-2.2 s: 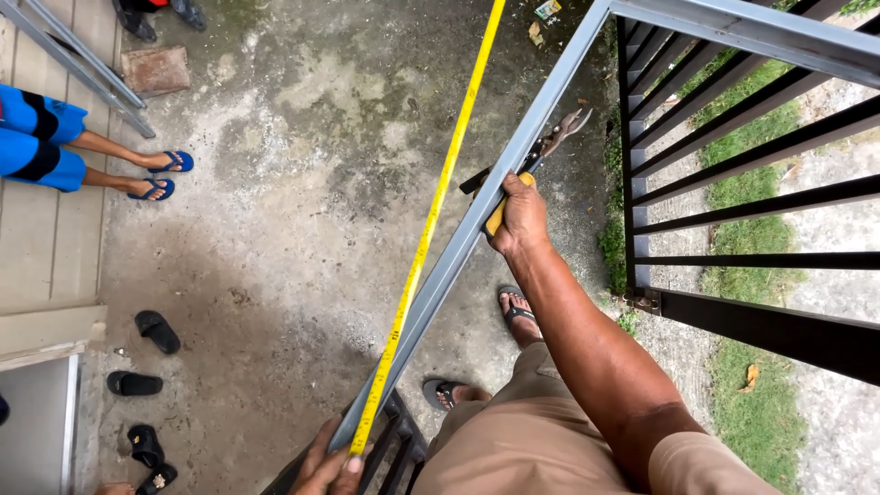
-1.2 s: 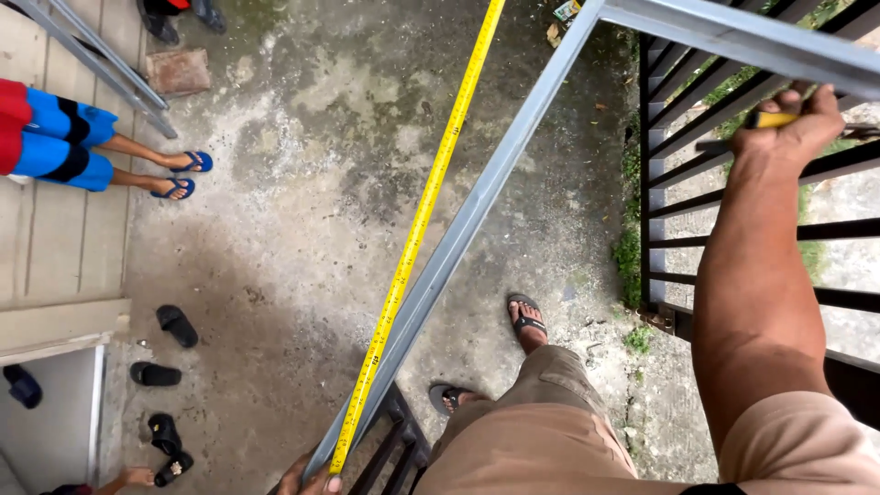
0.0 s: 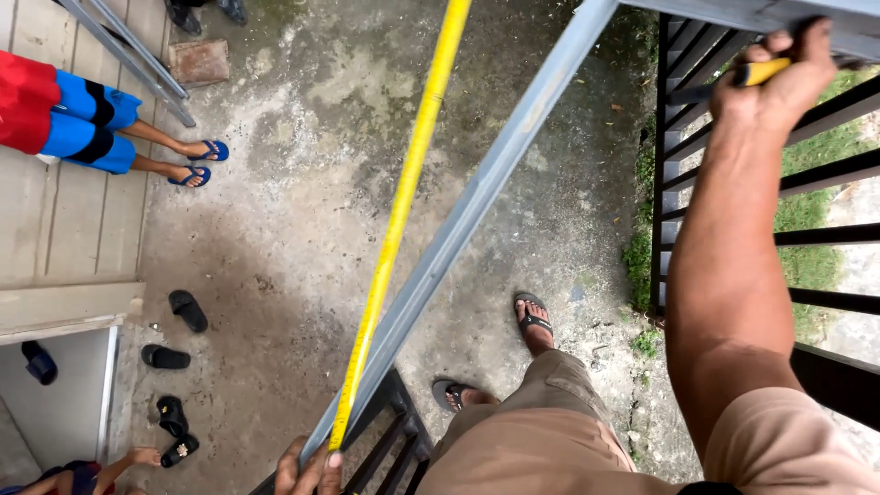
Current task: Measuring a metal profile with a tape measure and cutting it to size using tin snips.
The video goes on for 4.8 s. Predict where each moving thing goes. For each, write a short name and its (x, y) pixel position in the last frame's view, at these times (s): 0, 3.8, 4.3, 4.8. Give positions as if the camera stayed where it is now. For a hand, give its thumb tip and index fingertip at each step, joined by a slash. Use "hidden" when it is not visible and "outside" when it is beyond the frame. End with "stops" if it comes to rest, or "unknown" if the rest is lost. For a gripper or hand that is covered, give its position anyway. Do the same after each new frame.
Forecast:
grey metal profile: (474, 199) (498, 238) (506, 212) (491, 233)
yellow tape measure: (396, 231) hidden hidden (414, 402)
yellow-handled tin snips: (773, 69) (830, 78) (872, 63) (555, 241)
right hand: (820, 22)/(816, 29) (874, 34)/(863, 45) outside (548, 217)/(546, 222)

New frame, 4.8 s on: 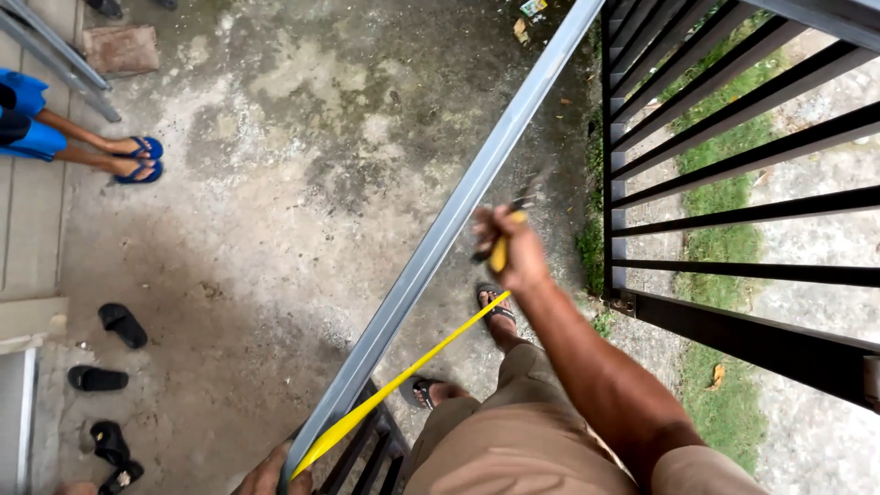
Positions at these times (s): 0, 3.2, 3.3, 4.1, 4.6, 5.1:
grey metal profile: (448, 223) (450, 240) (449, 236) (454, 228) (468, 217) (469, 209)
yellow tape measure: (378, 396) hidden hidden hidden (192, 339) (316, 293)
yellow-handled tin snips: (510, 227) (503, 198) stops
right hand: (502, 203)/(501, 209) (477, 192)/(480, 198) (473, 189)/(476, 195) (475, 200)/(478, 203) (481, 199)/(480, 193) (480, 201)/(475, 196)

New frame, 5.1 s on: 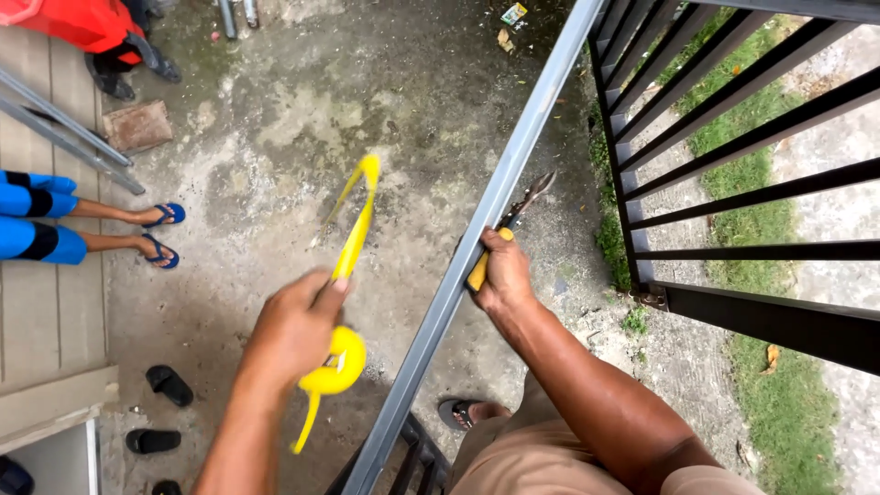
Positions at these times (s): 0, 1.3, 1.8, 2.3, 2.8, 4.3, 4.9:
grey metal profile: (474, 241) (476, 239) (472, 246) (475, 240) (475, 239) (470, 248) (464, 265)
yellow tape measure: (334, 355) (236, 354) (255, 414) (300, 400) (330, 446) hidden hidden
left hand: (341, 281)/(342, 276) (249, 308)/(267, 318) (286, 362)/(291, 364) (327, 329)/(346, 333) (352, 385)/(373, 394) unknown

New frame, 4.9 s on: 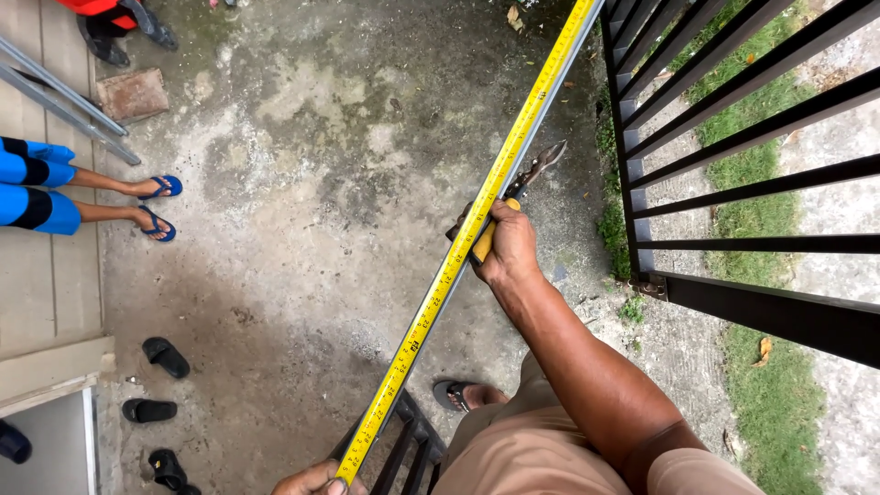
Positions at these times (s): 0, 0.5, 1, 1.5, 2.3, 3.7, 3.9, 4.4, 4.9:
grey metal profile: (467, 250) (471, 271) (446, 336) (440, 354) (431, 366) (439, 364) (438, 362) (438, 360) (444, 358)
yellow tape measure: hidden (389, 396) (363, 455) (357, 473) (352, 486) (359, 484) (359, 480) (367, 468) (367, 467)
yellow-handled tin snips: (513, 199) (504, 218) (513, 223) (514, 227) (523, 215) (526, 214) (527, 212) (527, 214) (529, 207)
right hand: (488, 206)/(484, 203) (494, 205)/(483, 205) (500, 197)/(494, 200) (508, 191)/(497, 197) (516, 181)/(512, 190) (511, 187)/(506, 187) (512, 186)/(508, 186) (517, 186)/(499, 185) (522, 160)/(506, 175)

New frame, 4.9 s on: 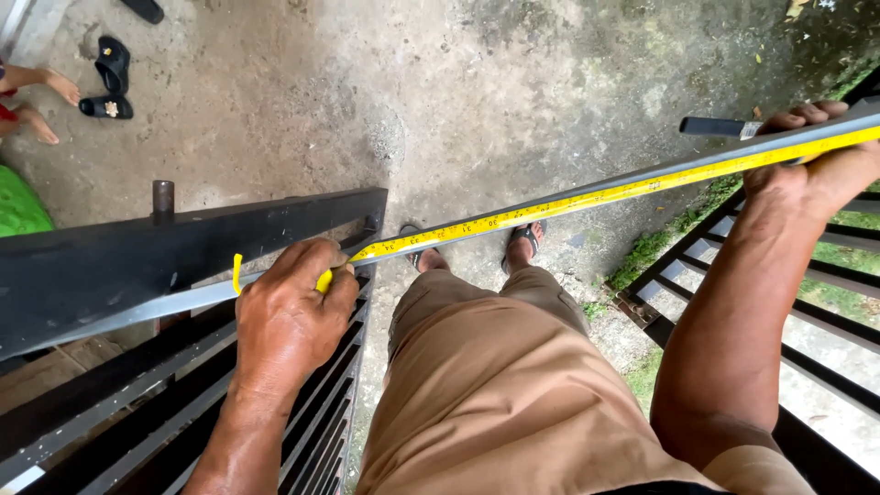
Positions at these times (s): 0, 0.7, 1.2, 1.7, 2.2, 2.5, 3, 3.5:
grey metal profile: (536, 206) (548, 203) (534, 214) (545, 201) (549, 199) (553, 198) (561, 196) (559, 191)
yellow-handled tin snips: (800, 159) (753, 132) (755, 133) (753, 131) (751, 131) (752, 133) (747, 133) (788, 162)
left hand: (339, 272)/(337, 272) (348, 264)/(332, 263) (323, 274)/(360, 238) (355, 279)/(358, 233) (362, 277)/(355, 231) (364, 270)/(354, 230) (365, 267)/(353, 235) (363, 261)/(356, 236)
right hand: (864, 113)/(841, 110) (843, 102)/(841, 114) (841, 100)/(840, 116) (840, 101)/(835, 111) (844, 96)/(841, 112) (844, 99)/(841, 113) (840, 101)/(834, 112) (825, 128)/(816, 106)

